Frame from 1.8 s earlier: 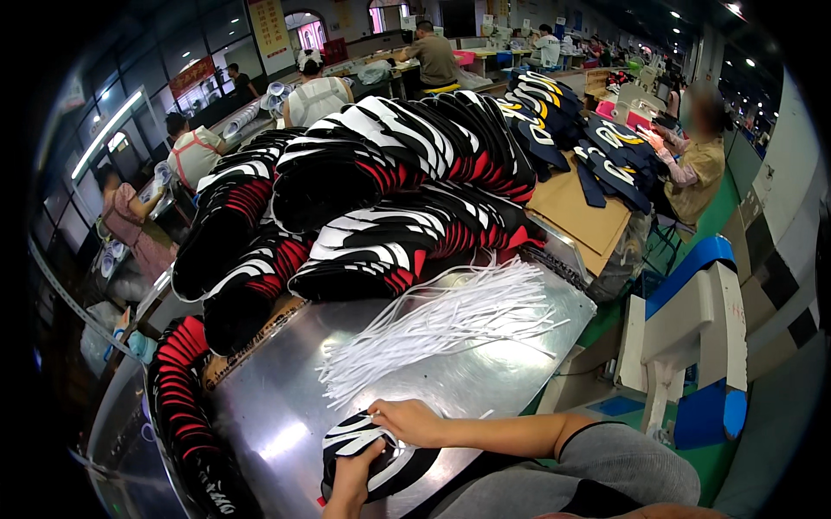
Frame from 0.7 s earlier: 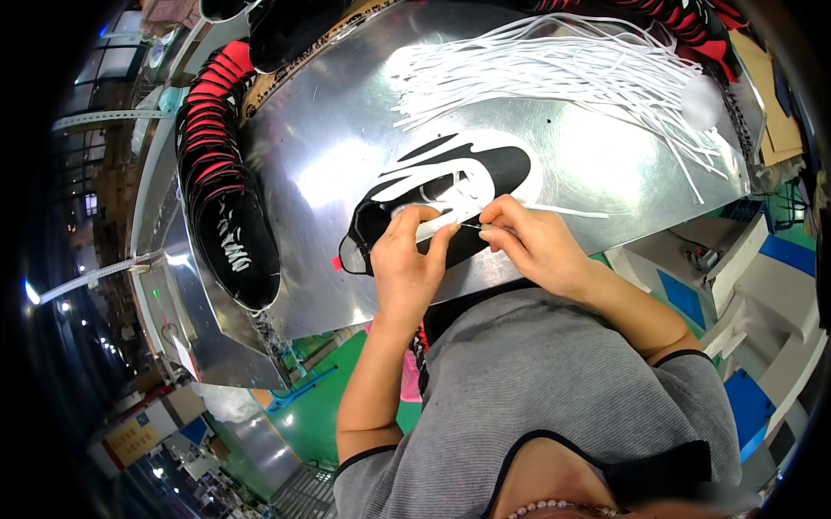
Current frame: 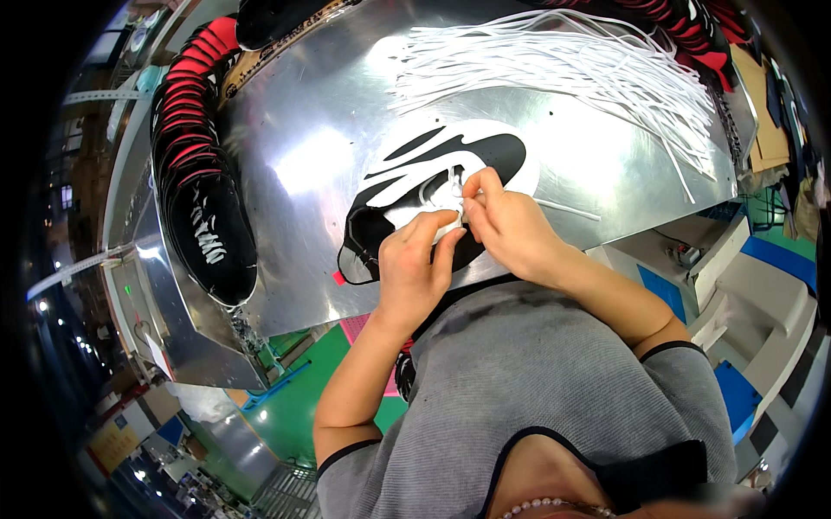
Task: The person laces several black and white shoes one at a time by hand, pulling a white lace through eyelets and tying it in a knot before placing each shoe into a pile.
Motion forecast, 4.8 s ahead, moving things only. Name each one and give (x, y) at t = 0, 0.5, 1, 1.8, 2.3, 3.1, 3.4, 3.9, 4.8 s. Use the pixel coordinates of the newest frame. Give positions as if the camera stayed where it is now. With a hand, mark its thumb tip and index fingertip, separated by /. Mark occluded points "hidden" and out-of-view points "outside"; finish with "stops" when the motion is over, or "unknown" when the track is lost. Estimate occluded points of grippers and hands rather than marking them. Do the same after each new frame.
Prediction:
black and white shoe upper: (435, 197) (446, 210) (453, 227) (462, 230) (447, 237) (442, 234) (447, 226) (453, 214) (462, 199)
white shoelace: (454, 195) (440, 225) (479, 228) (478, 222) (465, 217) (471, 237) (477, 234) (458, 221) (492, 198)
small lacing hook tool: (465, 215) (457, 226) (503, 155) (471, 167) (468, 122) (484, 208) (474, 210) (500, 203) (544, 192)
left hand: (455, 232)/(449, 219) (455, 244)/(459, 239) (461, 258)/(462, 252) (476, 250)/(449, 172) (435, 225)/(427, 206) (447, 221)/(428, 205) (450, 220)/(433, 198) (444, 229)/(438, 183) (435, 220)/(407, 183)
right hand: (466, 208)/(473, 197) (471, 231)/(458, 216) (473, 179)/(458, 157) (451, 183)/(450, 178) (437, 138)/(440, 138) (468, 214)/(477, 207) (469, 214)/(477, 198) (451, 200)/(458, 181) (514, 203)/(526, 190)

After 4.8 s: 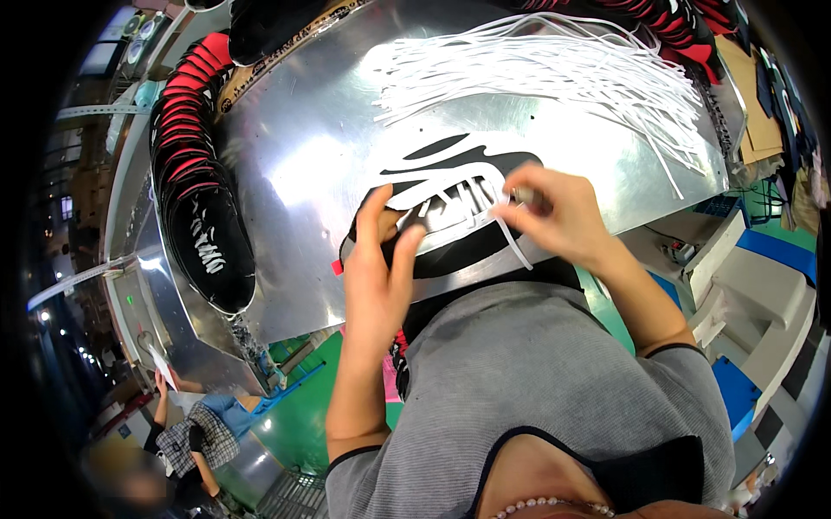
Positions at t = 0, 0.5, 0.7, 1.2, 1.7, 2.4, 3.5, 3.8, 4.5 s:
black and white shoe upper: (444, 208) (438, 200) (445, 199) (423, 199) (423, 208) (415, 199) (380, 239) (390, 230) (384, 239)
white shoelace: (474, 205) (464, 190) (477, 200) (460, 214) (453, 191) (439, 189) (377, 204) (409, 196) (396, 205)
small lacing hook tool: (525, 196) (515, 309) (522, 220) (511, 276) (480, 168) (481, 220) hidden hidden (424, 196)
left hand: (418, 229)/(391, 194) (456, 216)/(448, 199) (466, 225)/(455, 208) (442, 221)/(433, 201) (453, 228)/(439, 207) (451, 221)/(434, 212) (426, 237)/(413, 231) (423, 236)/(414, 232) (429, 254)/(417, 243)
right hand: (495, 209)/(507, 195) (515, 304)/(519, 295) (496, 231)/(498, 226) (488, 290)/(485, 281) (451, 175)/(457, 165) (477, 223)/(483, 217) (414, 193)/(402, 191) (432, 203)/(427, 198) (427, 216)/(419, 202)

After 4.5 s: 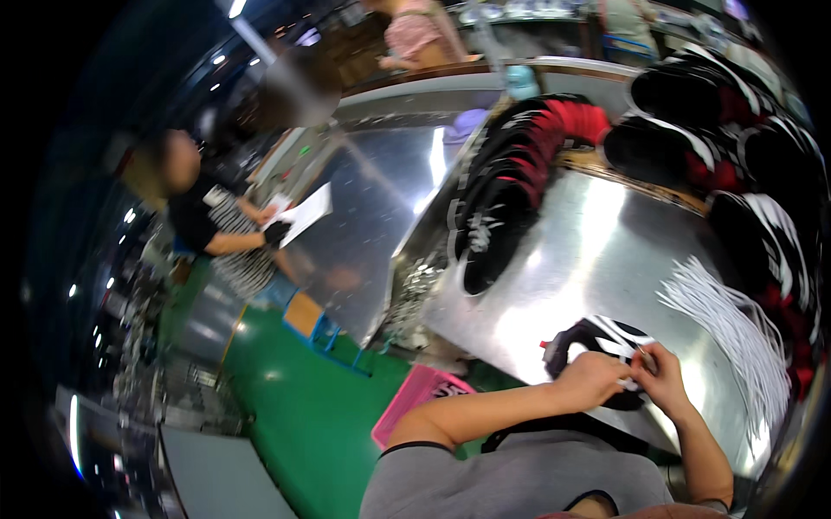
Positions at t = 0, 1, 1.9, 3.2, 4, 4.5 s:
white shoelace: (623, 348) (617, 381) (621, 385) (623, 366) (615, 361) (615, 367)
small lacing hook tool: (645, 358) (638, 352) (636, 372) hidden (630, 368) (631, 369)
left hand: (622, 391)/(624, 380) (614, 368)/(610, 344) (612, 372)/(612, 350) (615, 372)/(623, 343) (615, 368)/(620, 342) (608, 354)/(611, 335)
right hand: (635, 370)/(639, 359) (623, 355)/(629, 350) (634, 376)/(638, 369) (644, 358)/(643, 356) (623, 369)/(625, 360) (623, 371)/(622, 361)

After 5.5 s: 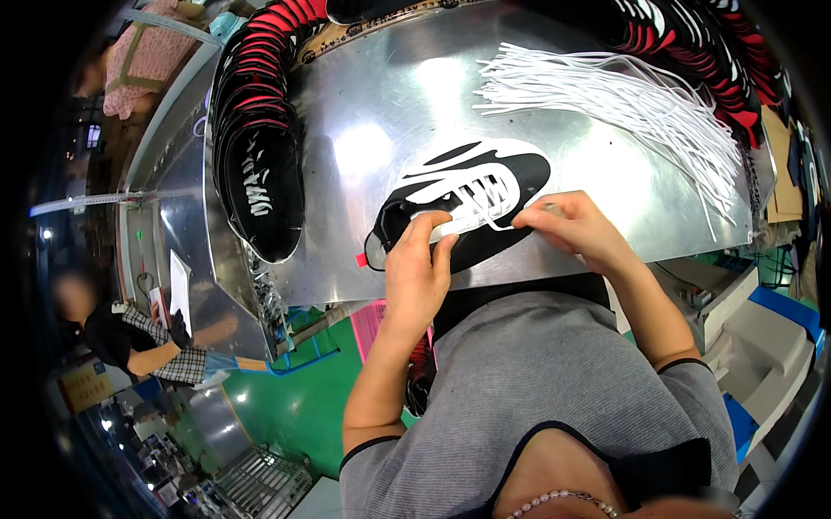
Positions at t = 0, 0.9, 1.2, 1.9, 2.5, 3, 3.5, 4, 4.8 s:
black and white shoe upper: (461, 205) (460, 202) (466, 201) (468, 226) (482, 239) (425, 266) (269, 254) (267, 168) (267, 165)
white shoelace: (484, 201) (495, 203) (495, 203) (495, 203) (495, 203) (363, 236) (280, 261) (266, 169) (266, 169)
small lacing hook tool: (545, 210) (500, 232) (499, 231) hidden hidden hidden (572, 186) (665, 118) hidden
left hand: (450, 236)/(444, 223) (466, 226)/(451, 217) (473, 232)/(460, 222) (504, 242)/(497, 223) (491, 238)/(484, 205) (420, 260)/(429, 221) (291, 183)/(266, 187) (316, 125)/(277, 119) unknown
right hand: (523, 215)/(518, 228) (501, 237)/(507, 229) (505, 235)/(512, 233) (528, 163)/(520, 156) (538, 135)/(535, 134) (503, 148)/(496, 143) (571, 167)/(557, 171) (667, 108)/(658, 106) unknown

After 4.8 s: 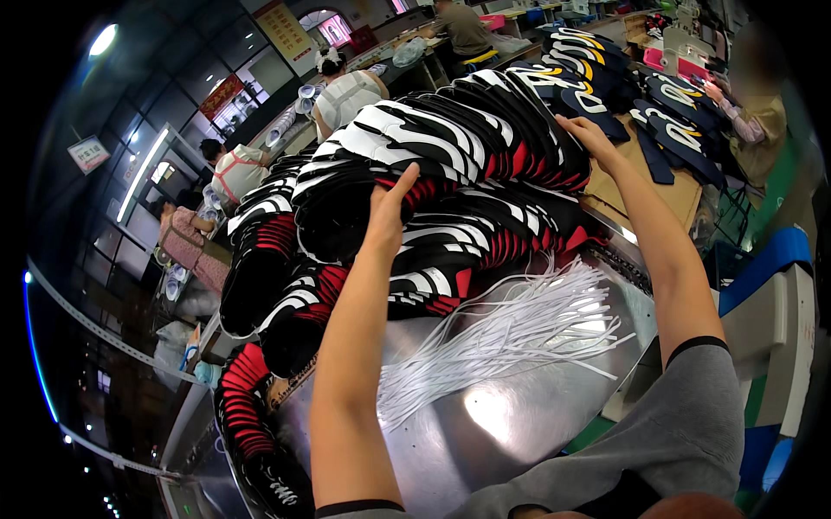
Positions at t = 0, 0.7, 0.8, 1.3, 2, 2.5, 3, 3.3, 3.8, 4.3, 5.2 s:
small lacing hook tool: hidden hidden hidden hidden (352, 359) (358, 363) (365, 367) (370, 370) (439, 450) (443, 456) (433, 486)
nested stack of black, white and red shoe uppers: (439, 149) (403, 171) (374, 230) (304, 442) (307, 414) (315, 413) stops
black and white shoe upper: hidden hidden hidden hidden (334, 492) (414, 488) (402, 504) (413, 482) (409, 483) (405, 471) (397, 496)
white shoelace: hidden hidden hidden hidden hidden hidden hidden (352, 383) (437, 500) (436, 497) (438, 517)
left hand: (416, 170)/(410, 161) (462, 214)/(446, 192) (410, 291)/(402, 266) (308, 482)/(307, 465) (338, 448)/(340, 437) (367, 513)/(381, 495) (385, 509)/(366, 500) (415, 491)/(400, 480) (406, 485)/(409, 481) (387, 462)/(417, 452) (408, 487)/(411, 480)
right hand: (556, 123)/(561, 138) (581, 116)/(574, 98) (559, 116)/(543, 94) (316, 369)/(321, 348) (354, 369)/(338, 362) (390, 366)/(384, 363) (399, 359)/(391, 358) (367, 378)/(362, 374) (424, 459)/(428, 459) (422, 463)/(424, 464) (428, 488)/(427, 485)

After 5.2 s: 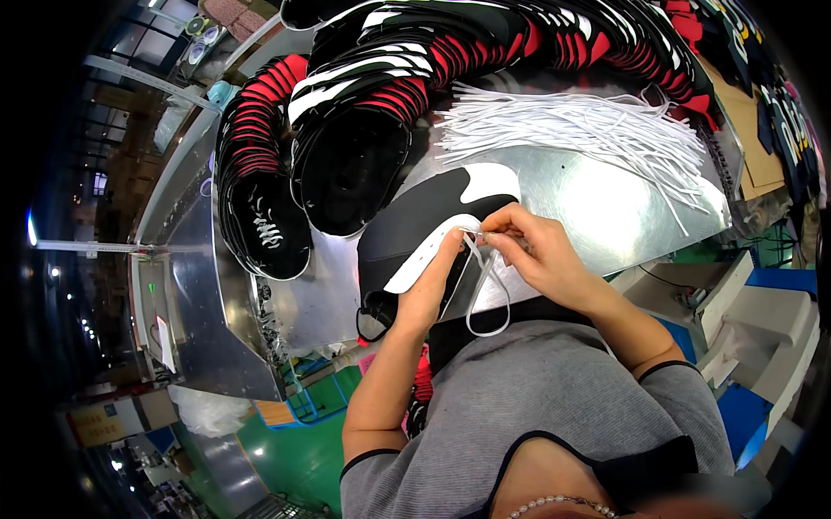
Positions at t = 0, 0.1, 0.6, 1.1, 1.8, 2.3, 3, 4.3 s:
small lacing hook tool: (500, 236) (497, 234) (504, 210) (511, 188) (525, 185) (525, 283) (501, 214) (503, 262)
black and white shoe upper: (435, 244) (432, 243) (406, 274) (416, 241) (416, 232) (391, 191) (438, 261) (446, 255)
white shoelace: (486, 285) (484, 284) (475, 310) (477, 289) (473, 280) (454, 225) (490, 255) (479, 222)
left hand: (458, 232)/(462, 227) (457, 233)/(461, 230) (445, 252)/(441, 229) (449, 252)/(450, 242) (434, 260)/(426, 246) (393, 235)/(385, 222) (460, 274)/(452, 255) (473, 250)/(464, 249)
right hand: (494, 237)/(491, 233) (492, 235)/(489, 231) (450, 237)/(451, 219) (482, 219)/(489, 193) (500, 192)/(500, 181) (503, 301)/(510, 297) (474, 224)/(471, 221) (500, 266)/(507, 261)

